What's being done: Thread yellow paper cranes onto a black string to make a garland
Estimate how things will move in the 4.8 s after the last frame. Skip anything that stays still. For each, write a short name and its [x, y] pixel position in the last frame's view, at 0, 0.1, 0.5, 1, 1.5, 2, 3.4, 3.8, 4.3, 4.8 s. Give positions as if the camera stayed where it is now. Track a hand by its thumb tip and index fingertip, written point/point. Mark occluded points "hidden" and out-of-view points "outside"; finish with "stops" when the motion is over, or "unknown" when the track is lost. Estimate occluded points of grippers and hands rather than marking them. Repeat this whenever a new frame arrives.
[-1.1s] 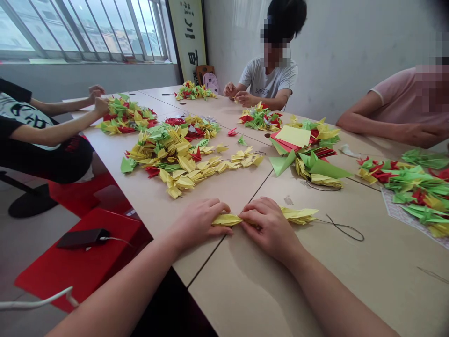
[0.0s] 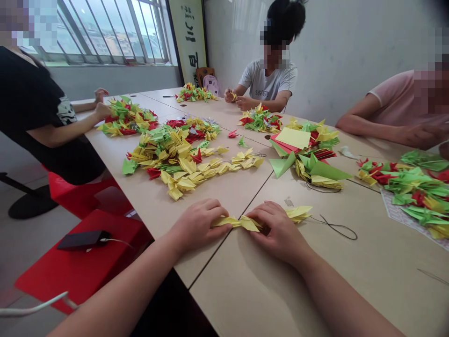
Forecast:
yellow paper crane garland on black string: [250, 224] [249, 223] [249, 222] [250, 222] [249, 222] [244, 225] [272, 199] [272, 197] stops
left hand: [231, 226]/[229, 220] [230, 225]/[231, 219] [228, 223]/[231, 221] [224, 223]/[226, 220] [223, 222]/[224, 219] [226, 226]/[227, 219] [263, 202]/[263, 197] [264, 198]/[265, 193] stops
right hand: [251, 228]/[245, 222] [251, 226]/[245, 222] [259, 226]/[246, 216] [264, 226]/[248, 218] [263, 226]/[247, 219] [255, 228]/[241, 222] [283, 205]/[284, 189] [282, 204]/[282, 197] [284, 201]/[284, 194] [285, 199]/[284, 193]

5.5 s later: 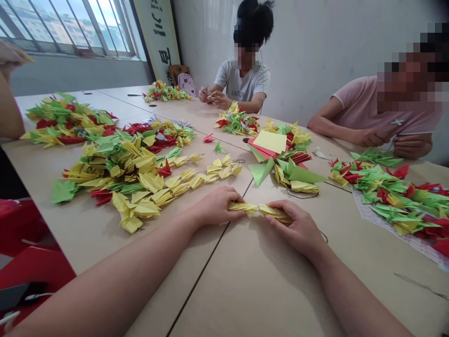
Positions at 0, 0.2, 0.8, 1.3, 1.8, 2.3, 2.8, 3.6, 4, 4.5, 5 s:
left hand: [244, 214]/[244, 207] [246, 216]/[246, 208] [246, 215]/[246, 206] [246, 212]/[246, 204] [248, 216]/[246, 207] [255, 224]/[254, 211] [256, 222]/[256, 213] [248, 216]/[250, 206] [254, 219]/[252, 206] [255, 220]/[255, 208] [255, 220]/[255, 205]
right hand: [268, 216]/[267, 208] [267, 218]/[266, 209] [267, 216]/[267, 207] [267, 218]/[266, 208] [265, 220]/[261, 210] [259, 223]/[257, 213] [258, 223]/[256, 212] [266, 218]/[265, 209] [264, 221]/[263, 211] stops

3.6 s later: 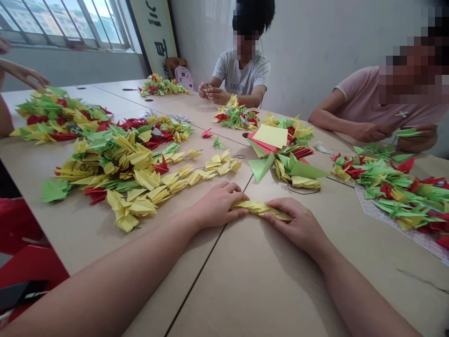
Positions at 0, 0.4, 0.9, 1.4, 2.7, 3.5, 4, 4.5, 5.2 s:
left hand: [248, 213]/[250, 202] [254, 216]/[252, 203] [254, 217]/[255, 205] [255, 217]/[255, 201] [256, 222]/[258, 201] [256, 223]/[257, 202] [255, 222]/[257, 202] [256, 218]/[258, 204] [257, 222]/[256, 209]
right hand: [267, 214]/[265, 206] [264, 218]/[263, 208] [263, 220]/[262, 208] [263, 220]/[262, 208] [263, 218]/[261, 206] [263, 217]/[261, 206] [263, 217]/[261, 205] [263, 217]/[262, 206] [261, 221]/[258, 208]

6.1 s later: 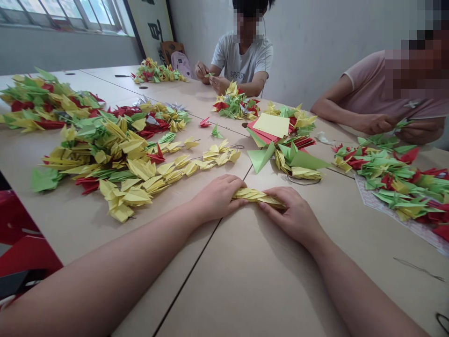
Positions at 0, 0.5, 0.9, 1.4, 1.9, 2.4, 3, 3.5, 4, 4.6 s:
yellow paper crane garland on black string: [253, 195] [252, 195] [252, 195] [252, 196] [252, 196] [252, 196] [252, 199] [250, 204] [249, 203] [249, 199]
left hand: [249, 201]/[246, 190] [248, 201]/[247, 191] [248, 202]/[247, 191] [248, 203]/[248, 192] [249, 203]/[248, 192] [250, 201]/[248, 191] [251, 206]/[248, 195] [252, 213]/[250, 200] [249, 211]/[248, 198] [248, 208]/[248, 196]

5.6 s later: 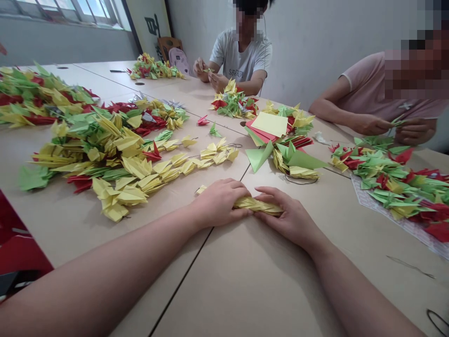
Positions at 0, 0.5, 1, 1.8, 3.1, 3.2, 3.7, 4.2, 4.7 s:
right hand: [257, 212]/[255, 190] [256, 215]/[254, 192] [256, 212]/[254, 196] [256, 210]/[254, 198] [257, 210]/[254, 198] [257, 210]/[253, 199] [257, 210]/[254, 199] [262, 210]/[257, 196] [263, 208]/[258, 195]

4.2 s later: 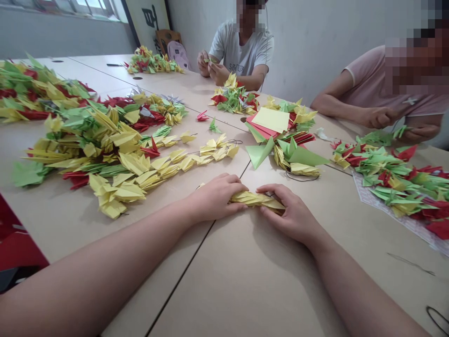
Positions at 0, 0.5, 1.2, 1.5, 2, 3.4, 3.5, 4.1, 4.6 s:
yellow paper crane garland on black string: [246, 198] [246, 198] [244, 196] [239, 194] [241, 188] [248, 192] [248, 191] [234, 187] [232, 188]
left hand: [248, 207]/[249, 194] [256, 208]/[252, 195] [251, 204]/[250, 191] [223, 184]/[219, 164] [216, 195]/[216, 186] [238, 194]/[235, 176] [237, 192]/[235, 172] [271, 200]/[266, 191] [266, 195]/[266, 189]
right hand: [262, 207]/[257, 193] [263, 205]/[258, 191] [260, 205]/[258, 192] [261, 207]/[260, 185] [263, 201]/[260, 191] [282, 199]/[279, 193] [279, 198]/[278, 197] [281, 191]/[282, 193] [275, 196]/[279, 199]

